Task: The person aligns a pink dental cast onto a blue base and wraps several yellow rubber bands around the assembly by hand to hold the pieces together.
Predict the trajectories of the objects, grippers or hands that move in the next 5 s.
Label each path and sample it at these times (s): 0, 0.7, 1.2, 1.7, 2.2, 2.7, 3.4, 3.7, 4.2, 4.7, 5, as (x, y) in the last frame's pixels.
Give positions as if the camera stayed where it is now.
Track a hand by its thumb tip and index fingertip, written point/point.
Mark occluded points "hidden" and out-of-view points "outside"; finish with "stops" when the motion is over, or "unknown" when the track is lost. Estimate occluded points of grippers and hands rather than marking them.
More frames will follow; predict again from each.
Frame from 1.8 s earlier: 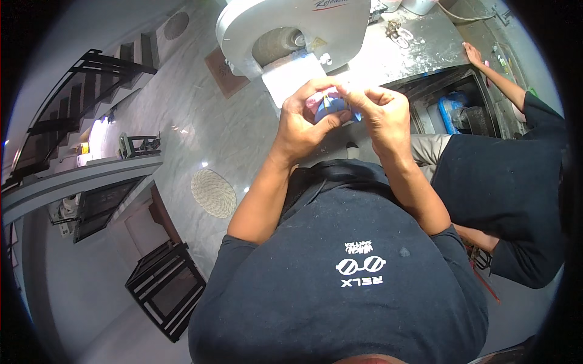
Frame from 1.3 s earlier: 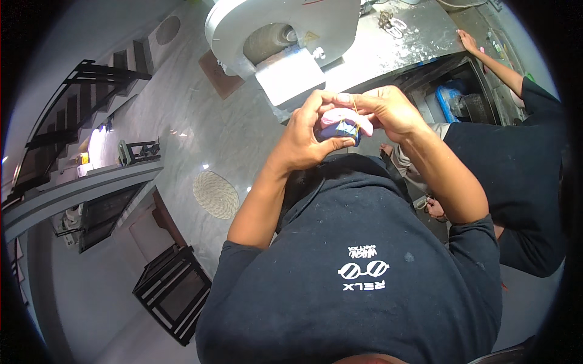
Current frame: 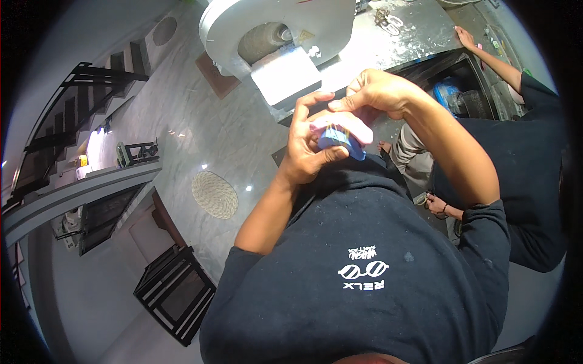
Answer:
pink and blue dental cast with yellow rubber bands: (341, 134) (280, 90) (294, 84) (311, 77) (315, 69) (327, 66) (355, 76) (367, 86) (373, 94) (375, 100) (374, 101)
left hand: (347, 150)/(330, 97) (249, 93)/(267, 71) (256, 85)/(281, 63) (275, 78)/(294, 58) (280, 74)/(302, 53) (316, 71)/(316, 51) (362, 91)/(335, 65) (362, 97)/(355, 76) (364, 104)/(362, 80) (364, 108)/(365, 88) (368, 112)/(363, 89)
right hand: (332, 104)/(345, 111) (339, 130)/(336, 120) (329, 104)/(326, 79) (336, 95)/(333, 77) (338, 92)/(340, 80) (351, 84)/(343, 65) (367, 78)/(357, 63) (380, 88)/(360, 61) (382, 102)/(362, 72) (385, 106)/(367, 79) (383, 112)/(365, 81)

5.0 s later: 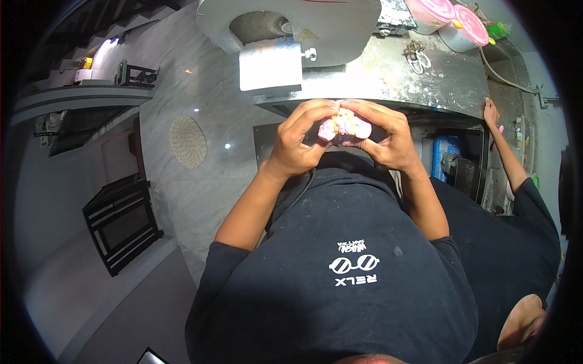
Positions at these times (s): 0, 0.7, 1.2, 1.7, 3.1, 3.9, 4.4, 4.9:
pink and blue dental cast with yellow rubber bands: (344, 126) (341, 137) (342, 137) (343, 138) (346, 134) (349, 126) (449, 85) (357, 143)
left hand: (334, 134)/(337, 111) (338, 148)/(334, 121) (333, 149)/(330, 121) (332, 144)/(331, 122) (335, 138)/(334, 117) (337, 132)/(340, 109) (296, 152)/(282, 124) (362, 171)/(348, 112)
right hand: (349, 141)/(345, 104) (346, 152)/(340, 117) (346, 156)/(343, 122) (347, 154)/(346, 124) (353, 147)/(349, 120) (356, 137)/(354, 108) (442, 86)/(454, 80) (371, 153)/(361, 115)

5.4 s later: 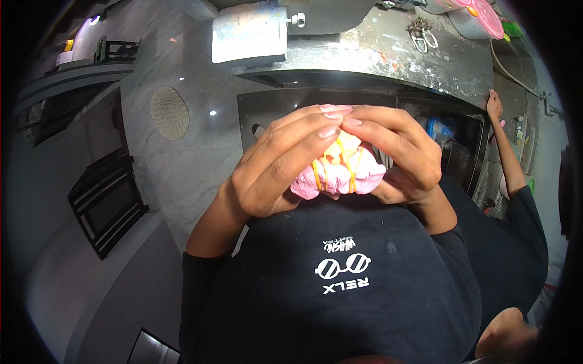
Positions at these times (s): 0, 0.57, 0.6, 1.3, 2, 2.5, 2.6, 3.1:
pink and blue dental cast with yellow rubber bands: (339, 167) (337, 165) (338, 165) (349, 161) (366, 109) (408, 77) (443, 71) (446, 62)
left hand: (340, 179)/(335, 127) (333, 172)/(332, 128) (335, 171)/(332, 124) (348, 171)/(340, 125) (366, 128)/(357, 89) (356, 123)/(327, 62) (328, 115)/(296, 64) (239, 153)/(223, 143)
right hand: (348, 169)/(348, 119) (347, 173)/(344, 120) (348, 172)/(344, 119) (361, 160)/(356, 122) (366, 131)/(369, 87) (407, 88)/(414, 69) (434, 77)/(442, 68) (441, 67)/(455, 60)

